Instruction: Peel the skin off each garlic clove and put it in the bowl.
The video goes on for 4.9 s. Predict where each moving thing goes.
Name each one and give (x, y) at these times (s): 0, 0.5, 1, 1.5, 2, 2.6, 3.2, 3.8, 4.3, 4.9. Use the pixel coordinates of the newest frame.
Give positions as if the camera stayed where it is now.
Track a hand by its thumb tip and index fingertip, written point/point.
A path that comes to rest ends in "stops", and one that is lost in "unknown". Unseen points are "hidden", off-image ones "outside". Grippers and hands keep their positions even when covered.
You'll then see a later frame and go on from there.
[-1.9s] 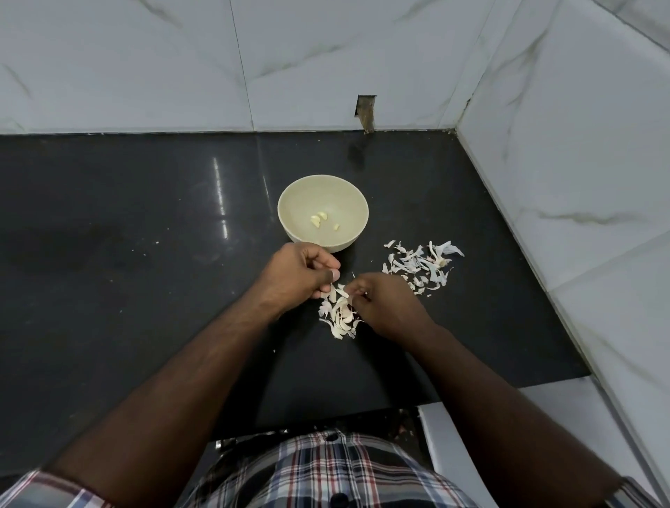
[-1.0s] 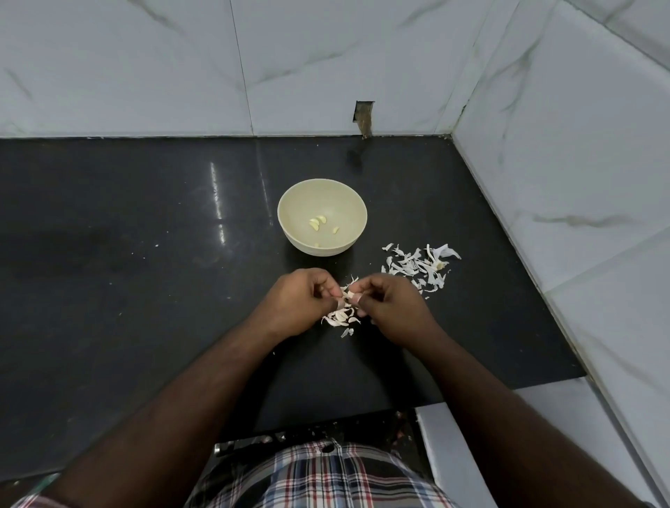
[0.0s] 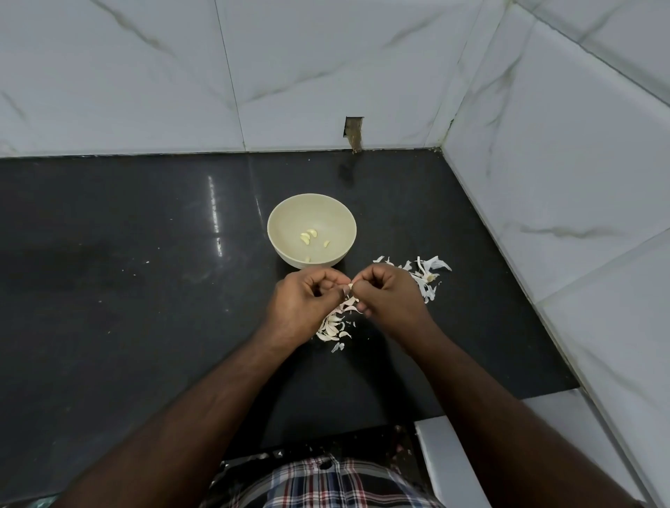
small garlic clove: (349, 287) (352, 281) (354, 285) (351, 283) (350, 283) (349, 287) (348, 285) (347, 276) (351, 272) (376, 270)
left hand: (347, 289)/(351, 284) (350, 283)/(353, 278) (352, 287)/(356, 283) (349, 286)/(350, 283) (346, 281)/(350, 279) (346, 286)/(350, 283) (342, 286)/(345, 290) (343, 280)/(346, 276) (344, 278)/(346, 270) (367, 280)/(370, 267)
right hand: (351, 286)/(354, 293) (366, 281)/(363, 290) (374, 281)/(365, 269) (358, 282)/(357, 288) (357, 282)/(355, 288) (354, 290)/(354, 293) (369, 293)/(358, 283) (352, 276)/(356, 263) (359, 276)/(367, 264) (381, 273)/(389, 263)

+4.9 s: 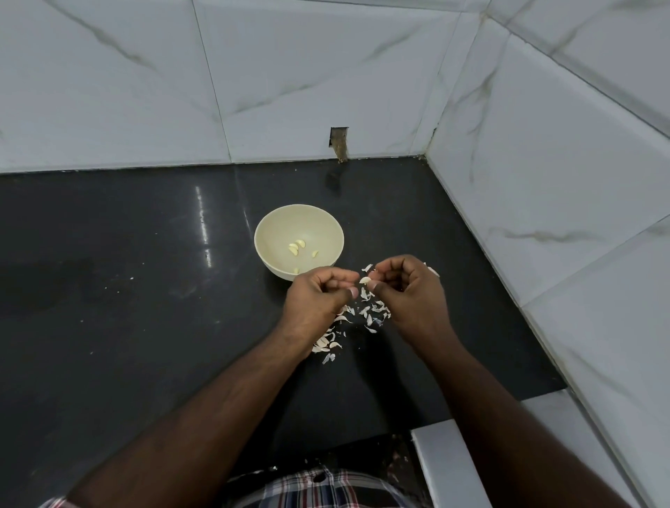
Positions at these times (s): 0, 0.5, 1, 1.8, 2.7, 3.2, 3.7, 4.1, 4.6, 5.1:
small garlic clove: (364, 281) (351, 287) (348, 295) (340, 283) (346, 287) (341, 283) (343, 289) (339, 291) (330, 295) (312, 256)
left hand: (356, 290)/(358, 277) (349, 292)/(351, 286) (342, 299)/(349, 289) (337, 290)/(340, 281) (342, 290)/(344, 288) (338, 287)/(341, 289) (338, 294)/(343, 295) (331, 293)/(335, 296) (327, 296)/(325, 296) (295, 314)/(303, 305)
right hand: (369, 283)/(376, 273) (359, 291)/(366, 277) (353, 305)/(358, 285) (357, 287)/(355, 283) (352, 290)/(346, 292) (358, 292)/(353, 292) (355, 282)/(346, 280) (358, 278)/(347, 266) (334, 293)/(335, 296) (319, 250)/(318, 244)

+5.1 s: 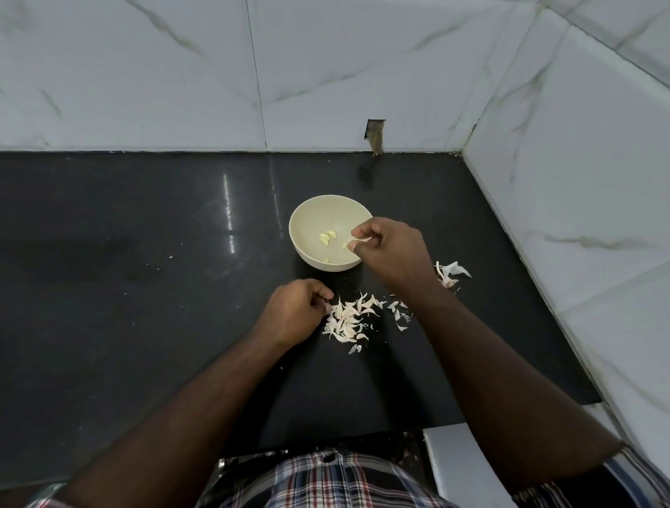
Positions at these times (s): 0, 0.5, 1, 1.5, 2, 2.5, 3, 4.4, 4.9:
small garlic clove: (347, 246) (321, 258) stops
small garlic clove: hidden hidden hidden (357, 303) (362, 292) (366, 293) (366, 291) (362, 290) (370, 295)
left hand: (325, 302)/(333, 294) (338, 327)/(337, 312) (332, 316)/(337, 308) (353, 302)/(351, 302) (358, 293)/(357, 286) (363, 295)/(363, 291) (361, 292)/(365, 290) (363, 288)/(364, 285) (374, 300)/(373, 294)
right hand: (354, 241)/(353, 235) (354, 326)/(354, 323) (351, 323)/(349, 318) (355, 314)/(354, 299) (361, 299)/(360, 288) (363, 299)/(365, 292) (364, 298)/(365, 291) (389, 286)/(389, 296) (384, 290)/(378, 294)

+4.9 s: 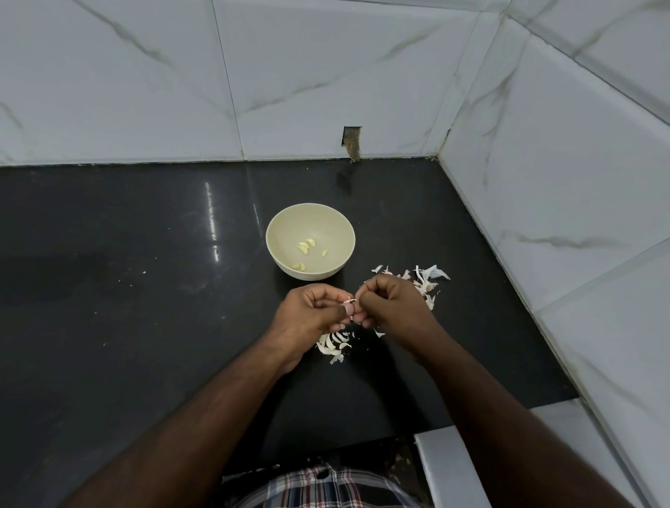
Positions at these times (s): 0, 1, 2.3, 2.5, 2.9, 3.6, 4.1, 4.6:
left hand: (353, 308)/(352, 302) (349, 302)/(345, 294) (343, 304)/(351, 300) (341, 302)/(348, 298) (341, 304)/(349, 299) (347, 305)/(342, 293) (342, 301)/(342, 294) (339, 294)/(343, 284)
right hand: (363, 297)/(357, 302) (352, 297)/(350, 301) (355, 313)/(352, 312) (353, 301)/(352, 310) (359, 299)/(354, 308) (349, 297)/(347, 298) (352, 294)/(347, 301) (357, 292)/(349, 288)

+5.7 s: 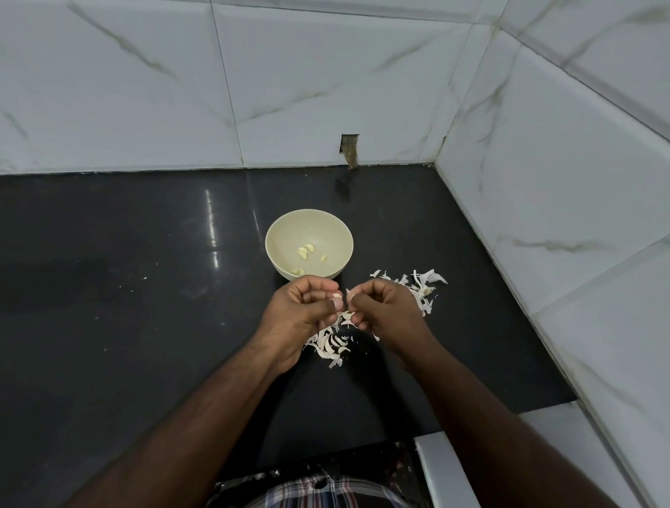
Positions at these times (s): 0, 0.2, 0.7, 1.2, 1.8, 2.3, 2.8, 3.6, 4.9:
right hand: (353, 299)/(349, 300) (368, 303)/(359, 293) (350, 306)/(343, 312) (348, 308)/(346, 314) (349, 310)/(355, 313) (373, 299)/(362, 290) (344, 301)/(341, 289) (349, 303)/(345, 301) (348, 308)/(351, 302)

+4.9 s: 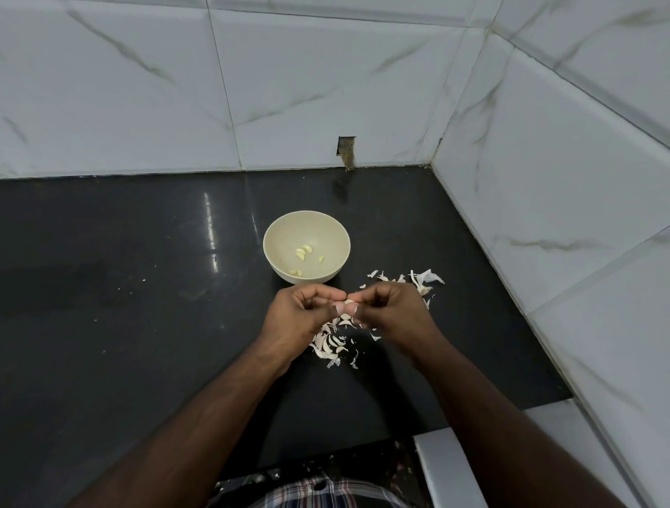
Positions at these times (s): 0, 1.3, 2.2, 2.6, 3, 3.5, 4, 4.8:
small garlic clove: (347, 304) (345, 301) (338, 293) (331, 290) (337, 283) (300, 257) stops
left hand: (347, 305)/(345, 296) (336, 299)/(347, 294) (338, 297)/(335, 296) (330, 293)/(327, 295) (319, 296)/(328, 297) (312, 320)/(316, 317) (321, 318)/(326, 317) (320, 318)/(324, 317)
right hand: (345, 308)/(348, 302) (356, 300)/(348, 292) (355, 296)/(348, 281) (357, 297)/(349, 288) (338, 290)/(338, 286) (347, 294)/(341, 296) (345, 316)/(342, 323) (353, 323)/(347, 324)

